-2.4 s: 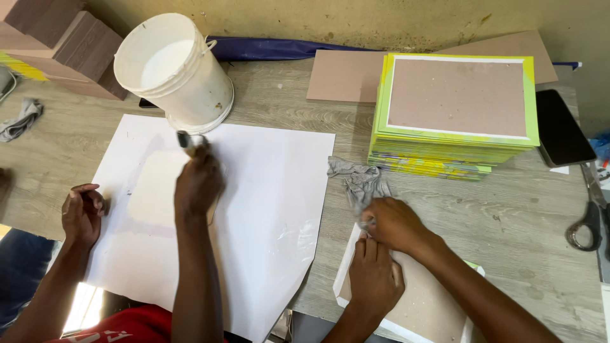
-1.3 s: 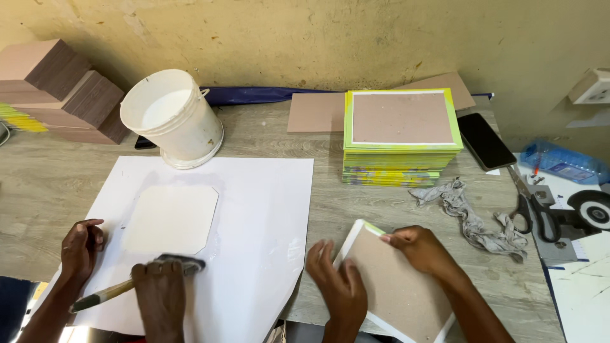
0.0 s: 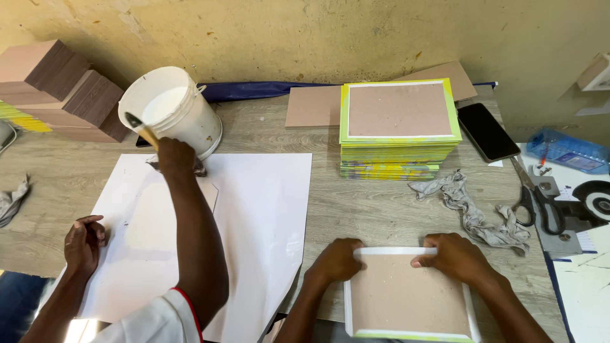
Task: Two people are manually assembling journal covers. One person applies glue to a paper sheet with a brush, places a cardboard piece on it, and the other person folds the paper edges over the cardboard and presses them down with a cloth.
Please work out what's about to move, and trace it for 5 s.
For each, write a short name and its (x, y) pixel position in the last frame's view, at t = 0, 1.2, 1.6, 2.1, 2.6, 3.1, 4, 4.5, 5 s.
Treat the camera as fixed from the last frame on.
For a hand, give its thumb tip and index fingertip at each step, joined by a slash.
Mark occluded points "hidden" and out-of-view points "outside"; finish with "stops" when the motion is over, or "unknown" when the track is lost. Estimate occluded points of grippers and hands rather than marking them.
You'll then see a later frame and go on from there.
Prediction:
green-edged cardboard journal cover: (410, 293) (386, 268) (386, 266) (388, 270) (383, 263) (380, 263) (389, 275) (435, 308) (449, 316)
grey cloth rag: (472, 213) (396, 201) (386, 202) (426, 221) (385, 204) (383, 209) (468, 224) stops
left hand: (364, 271)/(366, 255) (396, 255)/(404, 243) (389, 259)/(394, 251) (395, 260)/(398, 233) (380, 246)/(377, 230) (364, 246)/(367, 238) (347, 247)/(337, 225) (373, 264)/(373, 275) (378, 275)/(383, 269)
right hand: (414, 270)/(432, 267) (401, 241)/(397, 232) (410, 240)/(412, 246) (444, 261)/(450, 269) (404, 245)/(396, 245) (415, 239)/(417, 249) (352, 226)/(369, 238) (380, 271)/(378, 281) (389, 274)/(386, 285)

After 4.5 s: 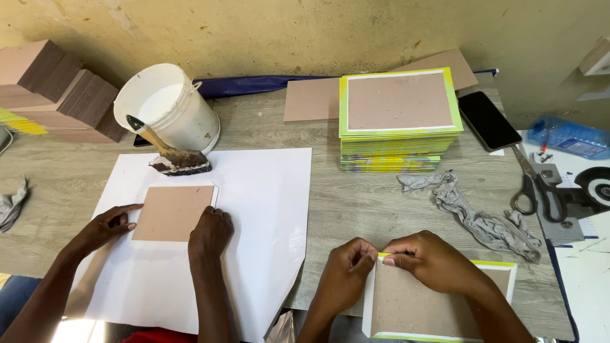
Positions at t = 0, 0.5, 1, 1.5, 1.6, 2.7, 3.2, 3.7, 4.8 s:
green-edged cardboard journal cover: (438, 299) (452, 306) (448, 308) (411, 282) (389, 273) (374, 297) (372, 276) (386, 274) (383, 275)
left hand: (376, 258)/(376, 269) (381, 268)/(386, 263) (386, 266)/(382, 283) (354, 265)/(356, 288) (350, 256)/(363, 268) (391, 254)/(389, 271) (347, 223)/(333, 236) (352, 214)/(358, 234) (395, 237)/(393, 219)
right hand: (383, 264)/(381, 274) (391, 267)/(389, 278) (387, 276)/(403, 289) (437, 225)/(431, 235) (440, 232)/(428, 244) (407, 274)/(394, 255) (445, 233)/(436, 222) (434, 228)/(433, 250) (405, 257)/(401, 230)

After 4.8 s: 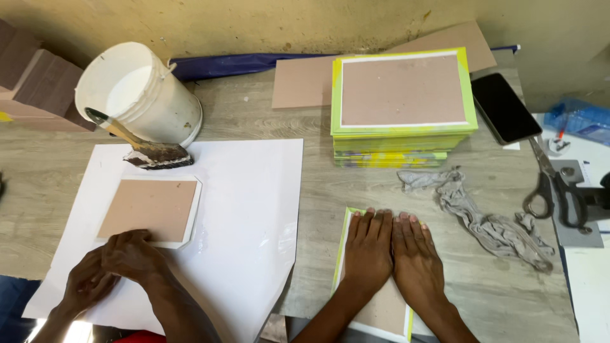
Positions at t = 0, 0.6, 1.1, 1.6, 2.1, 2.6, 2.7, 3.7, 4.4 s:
green-edged cardboard journal cover: (377, 276) (370, 272) (367, 270) (366, 273) (370, 275) (388, 292) (387, 293) (335, 244) (376, 331)
grey cloth rag: (479, 218) (435, 188) (388, 189) (390, 197) (445, 217) (459, 226) stops
left hand: (391, 238)/(390, 217) (381, 249)/(393, 236) (376, 247)/(385, 234) (373, 247)/(384, 236) (333, 263)/(339, 245) (366, 251)/(363, 266) (363, 258)/(373, 252) (274, 238)/(285, 223) (395, 307)/(396, 296)
right hand: (402, 255)/(398, 226) (461, 227)/(456, 218) (421, 238)/(418, 241) (437, 249)/(434, 258) (494, 259)/(502, 245) (421, 238)/(416, 238) (424, 226)/(438, 259) (414, 275)/(395, 269) (408, 294)/(399, 297)

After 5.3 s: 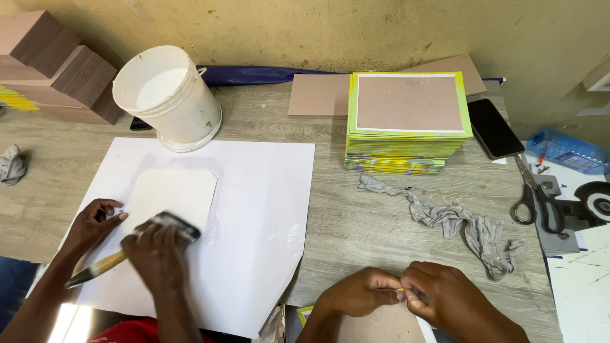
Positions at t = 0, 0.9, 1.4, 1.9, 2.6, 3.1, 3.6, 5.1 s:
green-edged cardboard journal cover: (376, 326) (383, 296) (417, 332) (424, 335) (420, 328) (423, 333) (419, 294) (374, 273)
left hand: (404, 301)/(405, 310) (342, 231)/(332, 259) (418, 298)/(416, 298) (415, 313)/(418, 315) (426, 283)/(421, 294) (432, 288)/(429, 299) (368, 260)/(371, 279) (394, 245)/(397, 235)
right hand: (411, 301)/(413, 301) (424, 294)/(428, 320) (417, 306)/(409, 304) (418, 316)/(419, 326) (418, 302)/(418, 313) (414, 299)/(442, 319) (465, 255)/(457, 251) (395, 268)/(400, 246)

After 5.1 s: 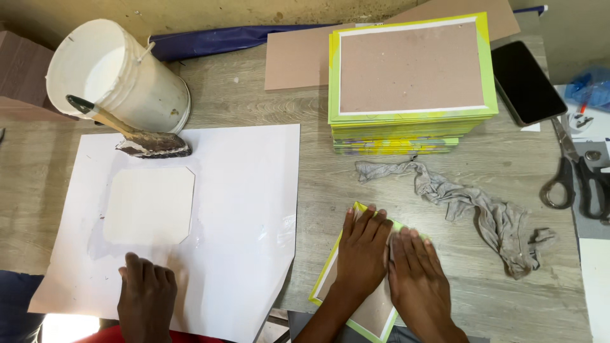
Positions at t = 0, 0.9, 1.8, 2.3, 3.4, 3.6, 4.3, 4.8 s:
green-edged cardboard journal cover: (367, 274) (368, 272) (368, 270) (376, 279) (393, 252) (400, 235) (400, 71) (407, 78)
grey cloth rag: (467, 205) (379, 181) (395, 191) (484, 221) (503, 275) stops
stack of green-yellow journal covers: (409, 86) (409, 86) (409, 86) (409, 86) (409, 86) (409, 86) (409, 86) (405, 104)
left hand: (388, 241)/(391, 229) (369, 252)/(384, 240) (368, 248)/(380, 245) (358, 244)/(374, 242) (347, 297)/(348, 316) (342, 304)/(355, 300) (337, 237)/(348, 234) (346, 137)/(325, 108)
right hand: (391, 266)/(396, 240) (395, 227)/(401, 229) (415, 239)/(425, 246) (542, 275)/(534, 269) unknown

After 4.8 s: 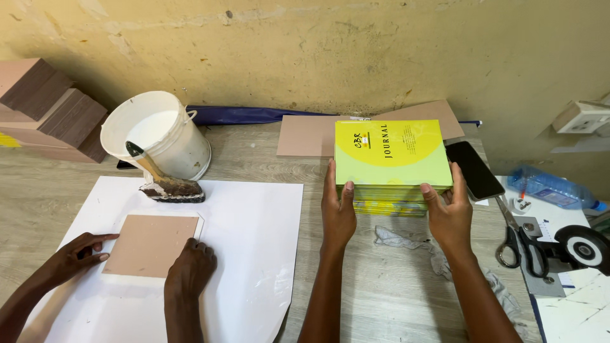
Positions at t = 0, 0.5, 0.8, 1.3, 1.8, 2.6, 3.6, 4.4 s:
grey cloth rag: (440, 261) (440, 261) (440, 261) (440, 261) (440, 261) (470, 299) (484, 268) (484, 268)
left hand: (349, 188)/(332, 166) (349, 181)/(338, 160) (351, 185)/(338, 165) (362, 192)/(338, 168) (354, 187)/(341, 171) (347, 277)/(358, 270) (355, 213)/(330, 193) (350, 206)/(332, 191)
right hand: (424, 189)/(457, 166) (436, 180)/(452, 161) (432, 182)/(452, 163) (410, 195)/(452, 163) (417, 189)/(451, 167) (393, 287)/(398, 266) (411, 213)/(434, 196) (427, 210)/(428, 203)

